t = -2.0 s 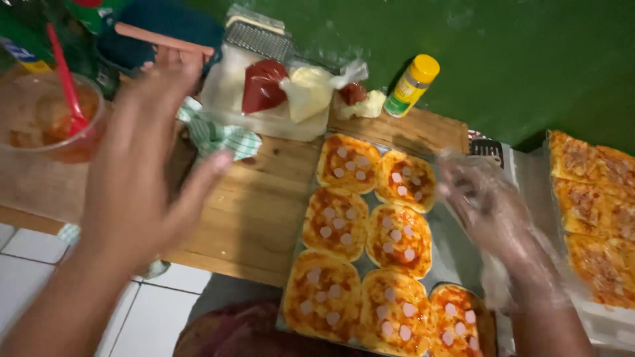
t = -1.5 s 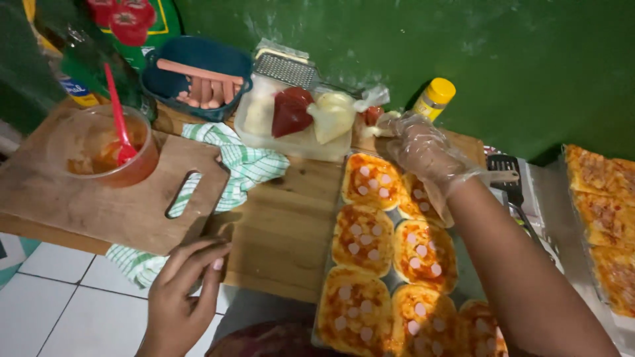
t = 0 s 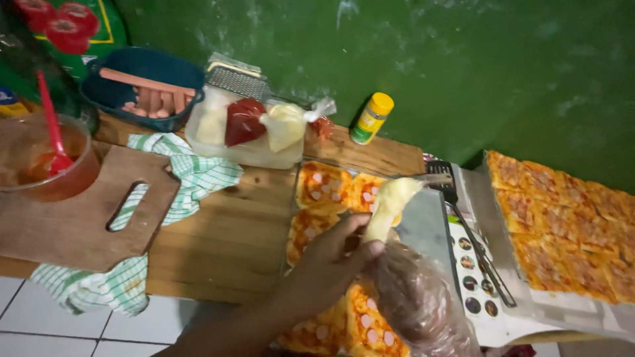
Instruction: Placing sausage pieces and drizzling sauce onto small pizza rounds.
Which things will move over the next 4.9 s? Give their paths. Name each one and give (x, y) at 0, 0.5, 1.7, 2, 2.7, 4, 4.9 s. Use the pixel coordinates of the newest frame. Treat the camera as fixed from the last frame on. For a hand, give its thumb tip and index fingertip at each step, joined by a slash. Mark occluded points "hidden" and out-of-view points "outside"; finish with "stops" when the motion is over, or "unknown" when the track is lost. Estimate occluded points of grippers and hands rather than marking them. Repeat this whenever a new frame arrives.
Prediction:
small piping bag of pale yellow mayonnaise: (391, 203) (446, 239) (437, 252) (430, 263) (423, 252) (427, 251) (419, 222)
left hand: (377, 244)/(384, 227) (414, 263)/(414, 261) (392, 284)/(401, 264) (402, 277)/(403, 261) (388, 278)/(391, 261) (392, 272)/(397, 249) (391, 288)/(385, 269)
right hand: (373, 277)/(370, 255) (438, 273)/(433, 248) (419, 278)/(418, 262) (416, 294)/(413, 263) (395, 265)/(384, 245) (403, 252)/(397, 245) (412, 231)/(406, 224)

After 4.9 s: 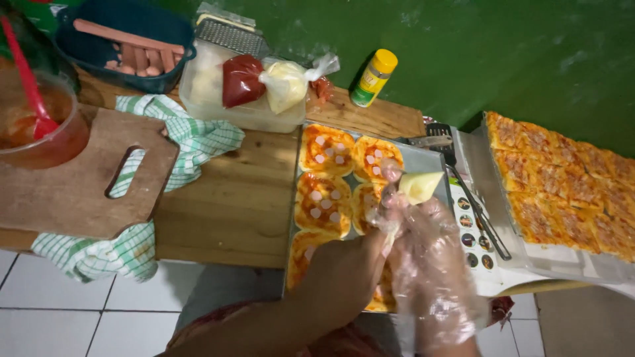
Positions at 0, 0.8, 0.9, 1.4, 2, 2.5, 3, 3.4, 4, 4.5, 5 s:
small piping bag of pale yellow mayonnaise: (415, 189) (367, 116) (356, 119) (339, 123) (336, 124) (324, 151) (349, 127) (340, 146) (358, 134) (356, 155) (366, 139)
left hand: (385, 256)/(379, 238) (245, 198)/(247, 181) (249, 199)/(251, 184) (254, 204)/(255, 190) (255, 209)/(256, 193) stops
right hand: (407, 199)/(401, 192) (371, 121)/(369, 117) (360, 120)/(359, 118) (344, 119)/(339, 111) (339, 117)/(341, 117) (325, 140)/(329, 144) (350, 121)/(353, 121) (340, 135)/(341, 141) (361, 127)/(368, 130) (362, 148)/(366, 154) (368, 134)/(376, 138)

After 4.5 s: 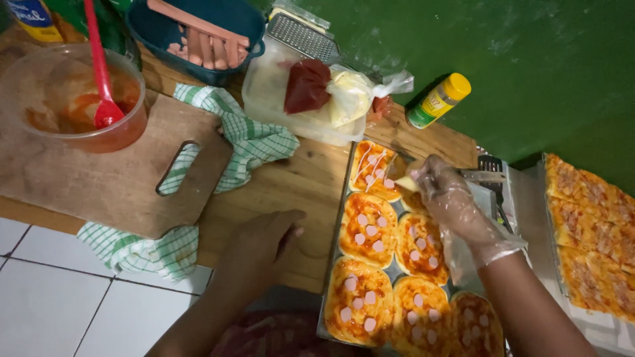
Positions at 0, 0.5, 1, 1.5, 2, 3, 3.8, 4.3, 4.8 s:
small piping bag of pale yellow mayonnaise: (409, 182) (422, 165) (420, 185) (435, 168) (432, 193) (437, 204) (447, 210) (467, 185) (459, 209)
right hand: (418, 177)/(420, 183) (425, 160)/(433, 166) (426, 178)/(429, 183) (437, 165)/(444, 167) (438, 187)/(442, 194) (448, 199)/(448, 199) (462, 206)/(459, 206) (479, 182)/(478, 179) (470, 202)/(471, 204)

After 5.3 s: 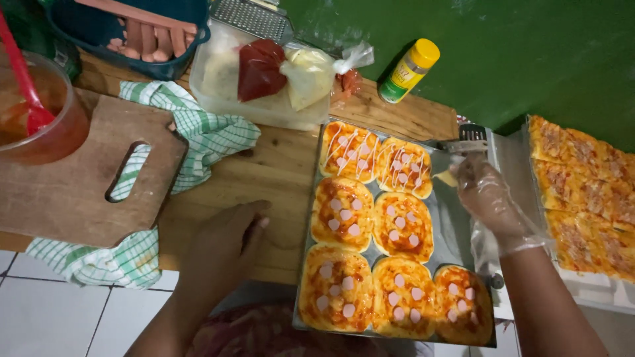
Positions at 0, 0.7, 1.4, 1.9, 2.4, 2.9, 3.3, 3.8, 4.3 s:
small piping bag of pale yellow mayonnaise: (447, 177) (448, 152) (436, 148) (410, 171) (422, 141) (389, 139) (361, 133) (351, 123) (353, 118)
right hand: (464, 175)/(460, 176) (460, 148)/(460, 145) (445, 146)/(444, 145) (417, 161)/(419, 162) (428, 143)/(426, 139) (384, 145)/(377, 133) (362, 139)/(351, 127) (356, 125)/(350, 118) (353, 124)/(352, 113)

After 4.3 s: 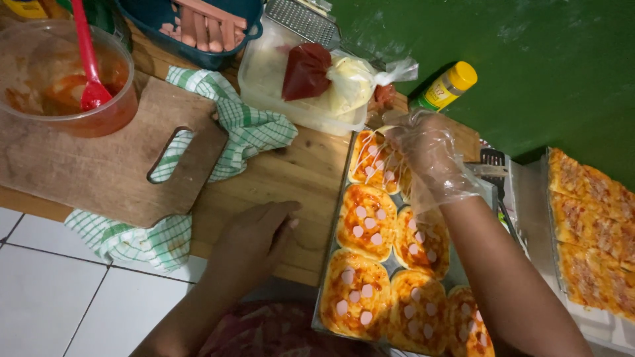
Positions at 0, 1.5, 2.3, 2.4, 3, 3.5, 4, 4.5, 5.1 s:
small piping bag of pale yellow mayonnaise: (390, 129) (384, 161) (386, 171) (385, 172) (403, 166) (421, 147) (444, 162) (532, 200) (566, 238)
right hand: (389, 135)/(389, 124) (394, 165)/(383, 163) (397, 166)/(387, 165) (389, 173)/(382, 169) (412, 167)/(406, 167) (429, 153)/(419, 148) (446, 166)/(438, 159) (557, 199)/(544, 166) (589, 222)/(564, 215)

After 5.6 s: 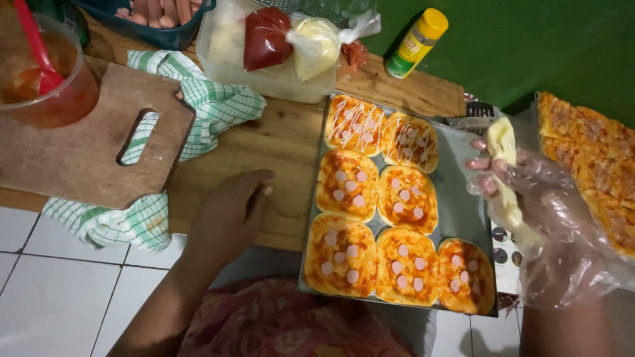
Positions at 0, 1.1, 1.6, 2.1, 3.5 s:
small piping bag of pale yellow mayonnaise: (503, 164) (477, 119) (469, 111) (459, 105) (460, 142)
left hand: (267, 191)/(269, 175) (419, 177)/(412, 173) (412, 172)/(417, 136) (416, 177)/(412, 163) (391, 191)/(405, 210)
right hand: (502, 163)/(489, 150) (425, 159)/(401, 145) (427, 134)/(411, 136) (438, 123)/(430, 127) (440, 156)/(433, 136)

